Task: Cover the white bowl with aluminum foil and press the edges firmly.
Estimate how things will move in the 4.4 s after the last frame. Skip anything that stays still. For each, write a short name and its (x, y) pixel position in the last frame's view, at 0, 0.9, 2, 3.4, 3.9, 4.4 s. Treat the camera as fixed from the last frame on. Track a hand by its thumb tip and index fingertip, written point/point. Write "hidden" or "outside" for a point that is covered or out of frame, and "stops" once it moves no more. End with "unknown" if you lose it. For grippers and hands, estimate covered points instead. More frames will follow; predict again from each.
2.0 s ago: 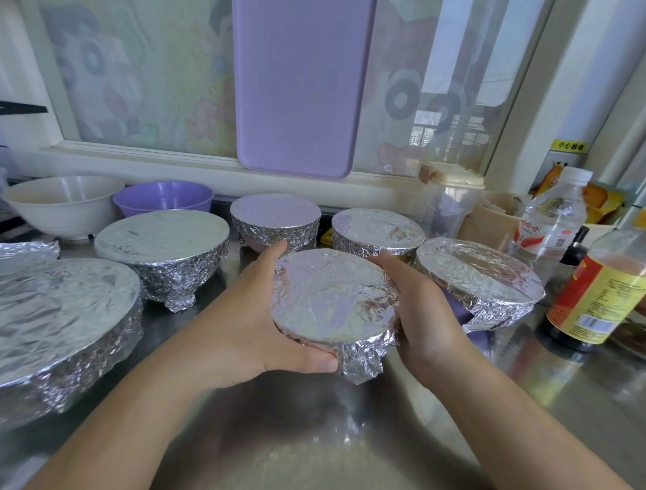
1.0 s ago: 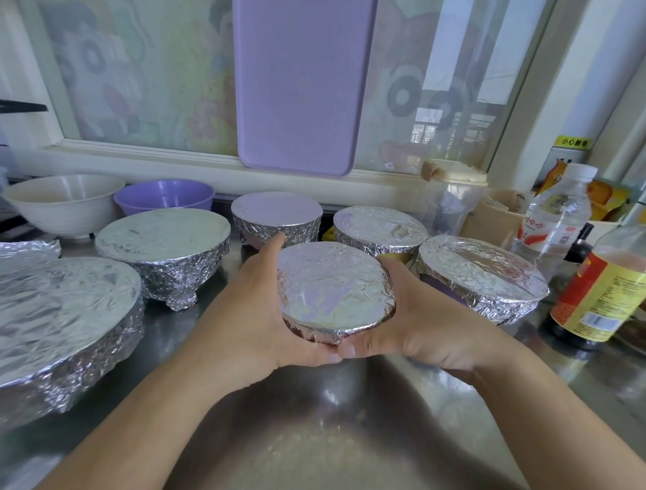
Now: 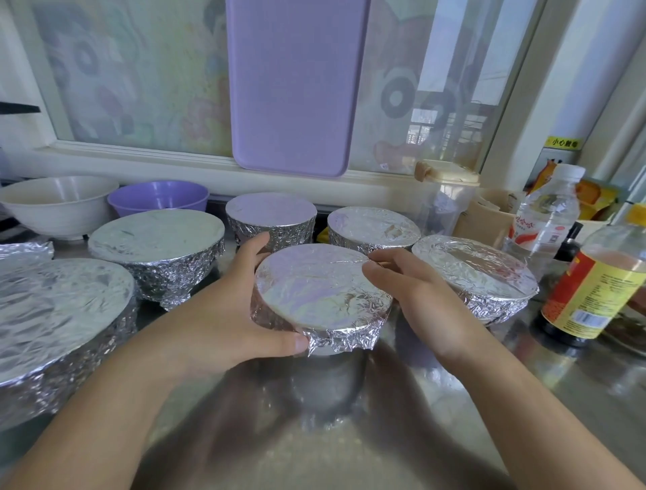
foil-covered white bowl: (323, 300) (331, 310) (333, 305) (324, 294) (327, 312) (331, 314)
left hand: (311, 356)/(277, 225) (330, 377)/(297, 232) (354, 370)/(294, 221) (336, 355)/(274, 224) (302, 255)/(284, 239) (283, 265)/(286, 241)
right hand: (364, 261)/(366, 249) (364, 259)/(350, 248) (361, 253)/(349, 263) unknown

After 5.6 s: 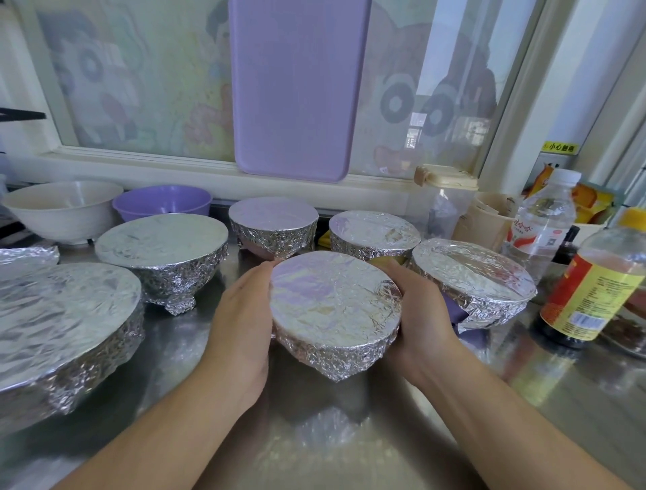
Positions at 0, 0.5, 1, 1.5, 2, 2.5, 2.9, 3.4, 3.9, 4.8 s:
foil-covered white bowl: (335, 311) (332, 310) (338, 309) (326, 302) (332, 306) (332, 309) (331, 309) (326, 308) (320, 308) (323, 312)
left hand: (279, 271)/(299, 265) (269, 260)/(294, 268) (348, 335)/(287, 238) (317, 341)/(281, 234) (289, 269)/(293, 254) (277, 272)/(299, 264) (278, 258)/(296, 260) (274, 264)/(295, 263) (269, 259)/(292, 262) (279, 261)/(301, 260)
right hand: (375, 266)/(355, 268) (373, 260)/(354, 276) (389, 257)/(360, 262) (381, 250)/(358, 261) (370, 252)/(360, 257) (371, 270)/(362, 271) (378, 262)/(365, 276) (376, 261)/(358, 266) (375, 261)/(359, 274) (366, 266)/(354, 271)

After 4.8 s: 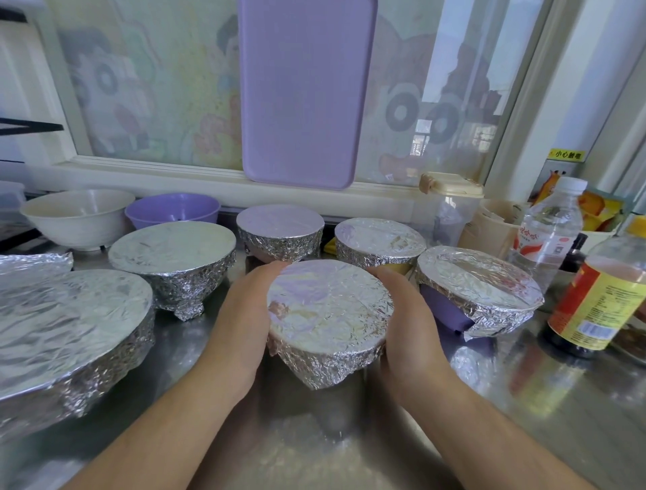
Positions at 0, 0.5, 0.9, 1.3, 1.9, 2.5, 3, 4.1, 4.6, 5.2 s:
left hand: (286, 268)/(307, 268) (281, 274)/(301, 269) (268, 259)/(287, 270) (281, 268)/(301, 265) (280, 272)/(300, 264) (270, 264)/(281, 266) (278, 262)/(289, 251) (278, 258)/(290, 249) (274, 258)/(292, 257) (277, 265)/(295, 257)
right hand: (371, 274)/(360, 279) (369, 275)/(357, 276) (394, 265)/(381, 288) (372, 272)/(366, 276) (378, 268)/(369, 268) (372, 269)/(354, 266) (374, 268)/(355, 264) (375, 270)/(359, 276) (376, 262)/(357, 263) (378, 266)/(357, 263)

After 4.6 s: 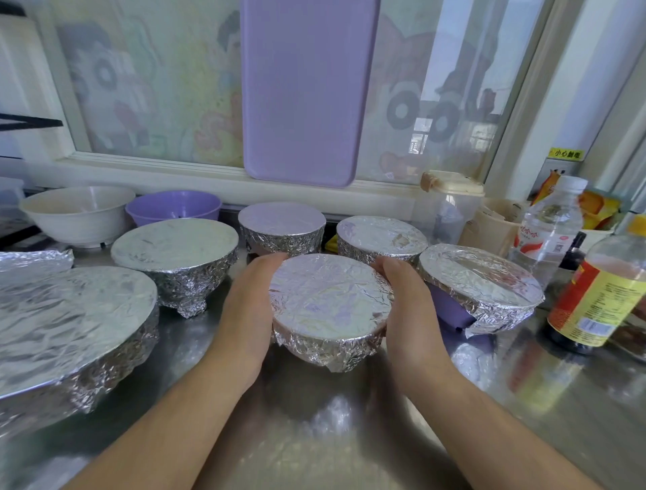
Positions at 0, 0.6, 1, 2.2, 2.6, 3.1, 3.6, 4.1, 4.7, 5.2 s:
left hand: (278, 256)/(296, 254) (281, 262)/(299, 254) (285, 252)/(297, 248) (285, 258)/(299, 256) (332, 337)/(289, 236) (334, 372)/(282, 234) (315, 388)/(304, 283) (306, 372)/(305, 292) (282, 258)/(295, 264) (267, 257)/(289, 274)
right hand: (381, 260)/(361, 260) (383, 263)/(361, 261) (385, 265)/(370, 265) (385, 268)/(364, 265) (381, 264)/(366, 260) (380, 270)/(363, 264) (379, 270)/(364, 268) (384, 273)/(364, 268) (374, 274)/(356, 280) (376, 254)/(350, 275)

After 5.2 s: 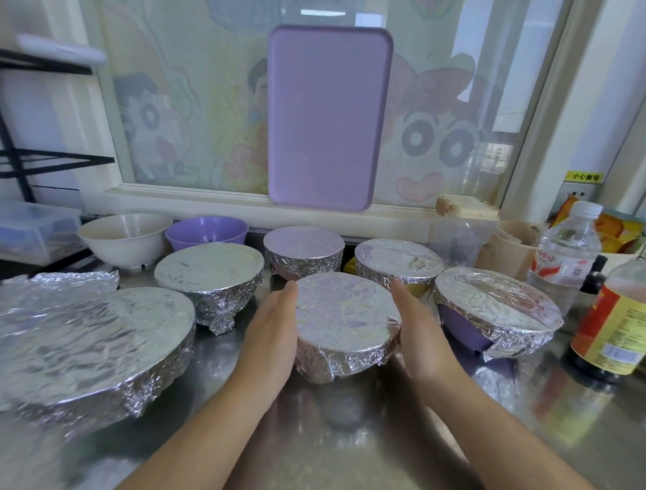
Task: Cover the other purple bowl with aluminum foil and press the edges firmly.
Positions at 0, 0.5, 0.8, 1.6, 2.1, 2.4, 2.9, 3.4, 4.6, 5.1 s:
foil-covered white bowl: (343, 324) (324, 315) (310, 306) stops
purple bowl with red food: (207, 233) (207, 233) (207, 233) (197, 229) (199, 183) (288, 164) (432, 383) (419, 388) stops
aluminum foil sheet: (45, 295) (45, 295) (45, 295) (45, 295) (45, 295) (45, 295) (45, 295) (45, 295) outside outside
left hand: (290, 280)/(309, 296) (295, 325)/(286, 311) (273, 331)/(272, 319) (158, 231)/(158, 238) (147, 185)/(153, 196) (212, 114)/(210, 146) (402, 401)/(396, 418) (305, 365)/(318, 376) outside outside
right hand: (391, 278)/(366, 298) (380, 305)/(370, 311) (399, 298)/(394, 294) (225, 222)/(227, 227) (234, 183)/(229, 185) (345, 145)/(343, 152) (526, 405)/(500, 383) (441, 358)/(425, 337) outside outside

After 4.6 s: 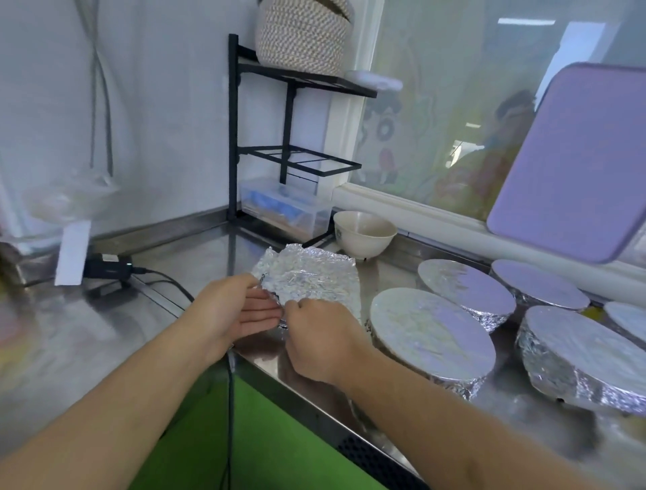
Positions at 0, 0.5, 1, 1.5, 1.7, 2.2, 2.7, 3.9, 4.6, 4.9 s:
aluminum foil sheet: (311, 283) (301, 280) (302, 198) (536, 295) outside outside outside outside outside outside
left hand: (259, 285)/(273, 301) (258, 297)/(268, 294) (265, 229)/(286, 209) (609, 370)/(632, 363) outside outside outside outside outside outside
right hand: (291, 329)/(293, 316) (280, 339)/(280, 336) (411, 282)/(418, 237) outside outside outside outside outside outside outside

